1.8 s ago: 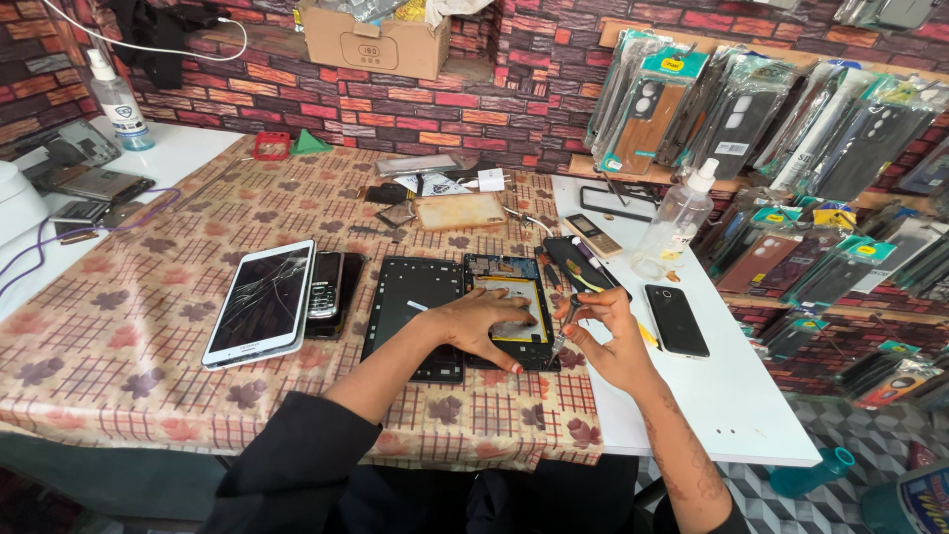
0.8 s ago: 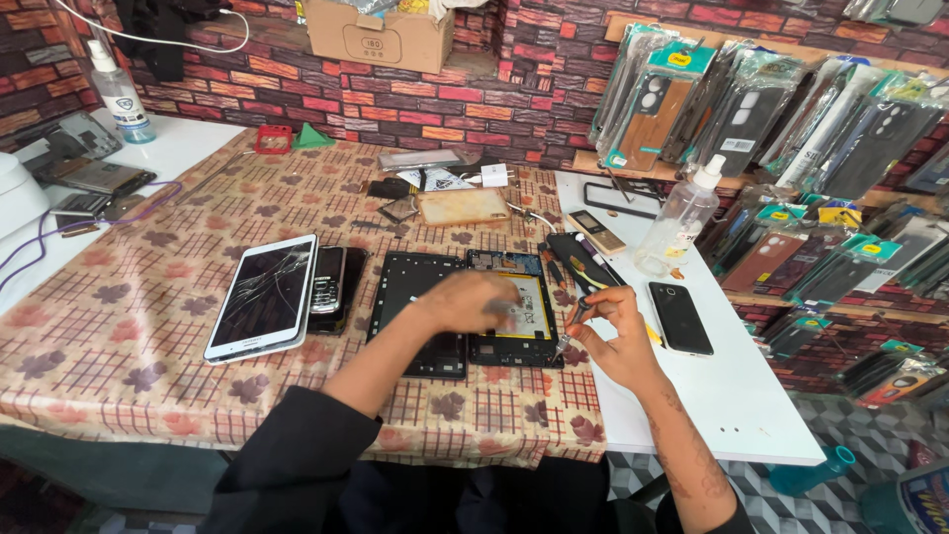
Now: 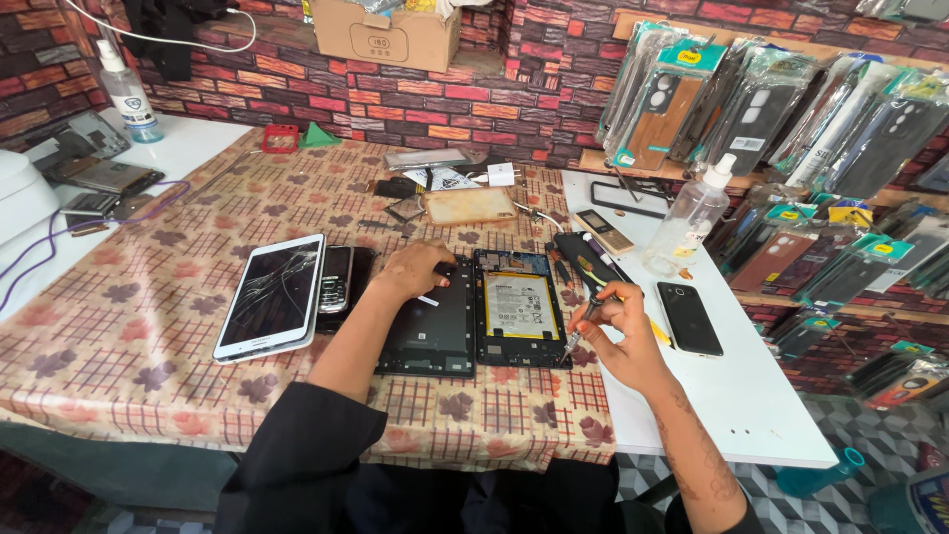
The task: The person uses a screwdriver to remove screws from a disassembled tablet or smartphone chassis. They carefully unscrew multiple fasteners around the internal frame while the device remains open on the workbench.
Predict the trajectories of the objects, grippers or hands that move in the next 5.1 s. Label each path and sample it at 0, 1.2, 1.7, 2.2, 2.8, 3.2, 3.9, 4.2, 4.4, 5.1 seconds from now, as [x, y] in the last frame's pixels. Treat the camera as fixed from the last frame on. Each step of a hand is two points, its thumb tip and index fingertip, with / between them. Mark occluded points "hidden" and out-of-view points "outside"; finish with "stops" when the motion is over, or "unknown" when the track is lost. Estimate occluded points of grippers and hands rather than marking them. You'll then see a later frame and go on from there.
small silver precision screwdriver: [580, 328] [576, 323] [592, 294] [595, 290] [578, 307] [574, 306] [580, 308] [574, 308] stops
left hand: [445, 287]/[452, 264] [495, 317]/[489, 265] [493, 322]/[485, 269] [456, 334]/[464, 260] [469, 326]/[475, 258] stops
right hand: [580, 326]/[601, 300] [576, 327]/[599, 294] [583, 308]/[607, 272] [588, 303]/[613, 264] [573, 323]/[600, 286] [570, 321]/[596, 288] [573, 323]/[600, 287] [569, 323]/[594, 284] [559, 329]/[589, 272] [559, 323]/[594, 269]

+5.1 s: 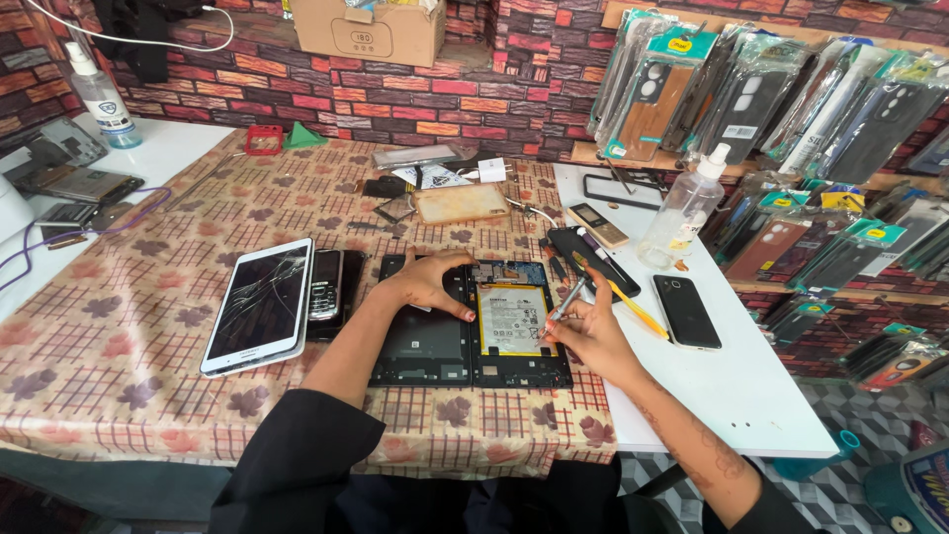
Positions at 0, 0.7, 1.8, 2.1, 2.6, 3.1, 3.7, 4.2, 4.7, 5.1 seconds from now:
small silver precision screwdriver: [565, 304] [555, 221] [555, 229] [556, 229] [557, 228] [548, 235] [554, 234] stops
right hand: [553, 322]/[587, 266] [542, 244]/[573, 188] [547, 250]/[569, 194] [547, 250]/[572, 195] [549, 250]/[569, 194] [553, 250]/[557, 202] [556, 240]/[565, 199] [546, 246]/[564, 204] [548, 244]/[569, 202] [555, 244]/[575, 200]

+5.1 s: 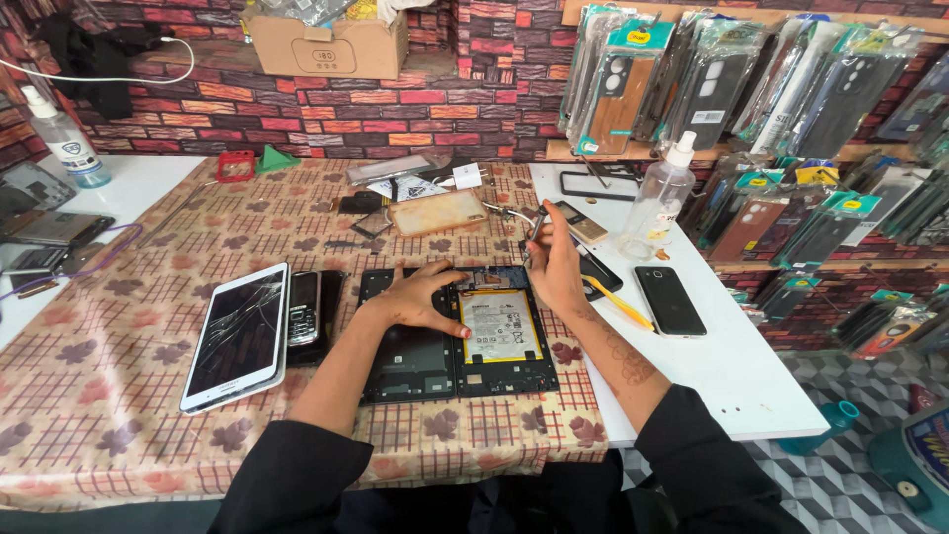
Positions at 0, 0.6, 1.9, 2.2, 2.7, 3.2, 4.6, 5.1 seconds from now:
small silver precision screwdriver: [534, 236] [530, 238] [540, 238] [523, 245] [509, 254] [514, 252] [469, 278] [465, 285]
left hand: [462, 341]/[463, 276] [463, 341]/[463, 276] [462, 337]/[461, 275] [467, 297]/[463, 276] [477, 293]/[476, 292] [454, 315]/[451, 304] [444, 299]/[446, 295] [446, 303]/[450, 295]
right hand: [532, 246]/[548, 201] [528, 246]/[537, 206] [543, 249]/[558, 200] [522, 253]/[547, 210] [511, 260]/[533, 214] [515, 258]/[539, 213] [470, 298]/[475, 249] [467, 301]/[467, 257]

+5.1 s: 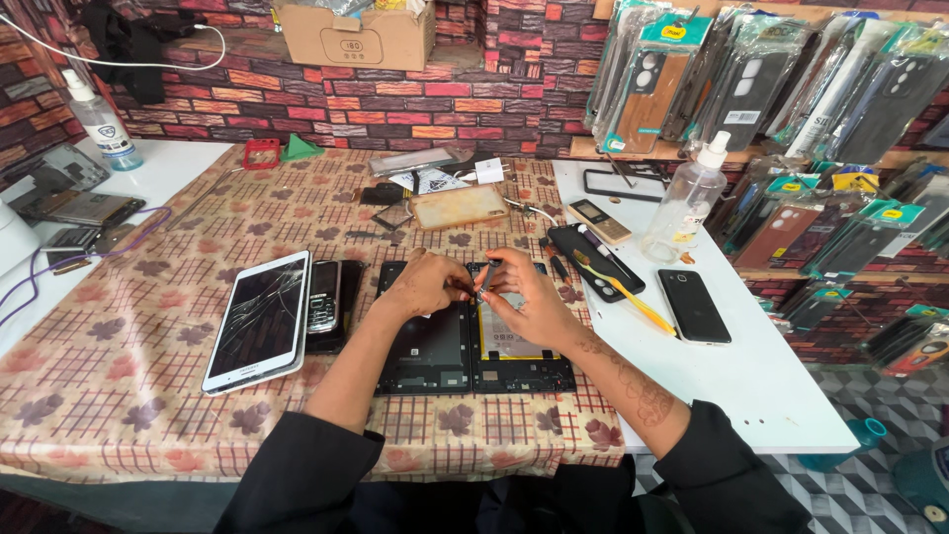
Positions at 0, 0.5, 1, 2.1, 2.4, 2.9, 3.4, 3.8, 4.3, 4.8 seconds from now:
small silver precision screwdriver: [485, 280] [489, 275] [492, 274] [499, 269] [492, 275] [497, 270] [496, 271] [493, 274] [498, 267] [528, 249]
left hand: [464, 298]/[469, 290] [475, 311]/[476, 299] [462, 304]/[463, 295] [461, 303]/[463, 293] [459, 305]/[464, 293] [459, 308]/[465, 294] [460, 310]/[467, 296] [461, 314]/[468, 300] [471, 316]/[472, 306] [443, 281]/[444, 277]
right hand: [486, 297]/[488, 253] [494, 288]/[501, 243] [491, 294]/[500, 246] [497, 286]/[512, 235] [492, 293]/[503, 243] [496, 287]/[510, 238] [493, 291]/[506, 240] [492, 294]/[500, 243] [497, 284]/[513, 233] [522, 259]/[545, 215]

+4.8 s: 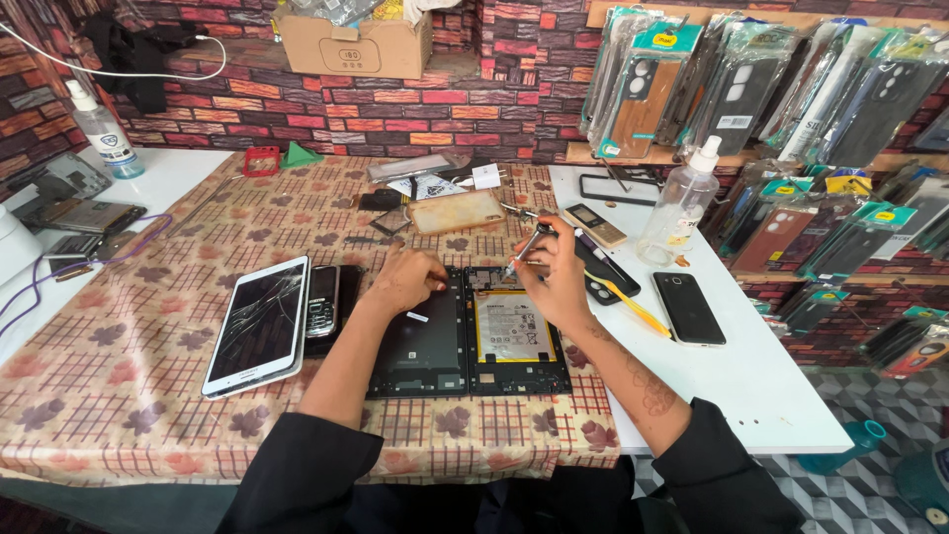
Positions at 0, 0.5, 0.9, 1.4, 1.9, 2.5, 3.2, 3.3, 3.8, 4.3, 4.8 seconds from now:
left hand: [441, 286]/[441, 282] [441, 282]/[447, 279] [440, 280]/[444, 277] [437, 280]/[442, 275] [440, 281]/[445, 275] [446, 283]/[449, 276] [444, 283]/[449, 277] [444, 283]/[449, 277] [445, 284]/[449, 278] [446, 285]/[449, 280] [481, 307]/[478, 291]
right hand: [518, 264]/[540, 220] [534, 260]/[547, 215] [534, 260]/[547, 216] [535, 261]/[546, 216] [533, 254]/[544, 214] [527, 256]/[539, 218] [533, 250]/[543, 217] [539, 248]/[547, 214] [530, 253]/[543, 221] [542, 255]/[548, 217] [526, 259]/[543, 226]

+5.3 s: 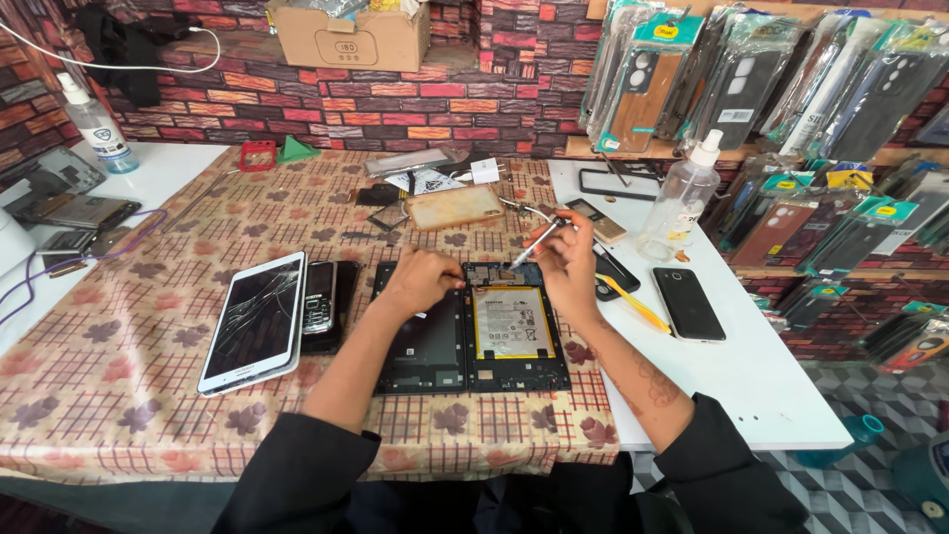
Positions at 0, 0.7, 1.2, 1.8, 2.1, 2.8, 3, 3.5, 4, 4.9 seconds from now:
small silver precision screwdriver: [534, 245] [521, 250] [519, 249] [517, 249] [510, 253] [518, 247] stops
left hand: [461, 282]/[457, 283] [440, 276]/[442, 273] [440, 279]/[438, 275] [440, 280]/[437, 276] [439, 274]/[437, 270] [436, 274]/[437, 271] [440, 275]/[437, 267] [488, 328]/[487, 287] [489, 323]/[485, 282] [494, 308]/[493, 286]
right hand: [538, 247]/[555, 214] [517, 259]/[528, 222] [514, 260]/[524, 221] [516, 262]/[524, 217] [505, 264]/[513, 224] [511, 264]/[527, 219] [519, 262]/[533, 213] [510, 262]/[527, 218] [522, 259]/[533, 211] [520, 255]/[530, 212]

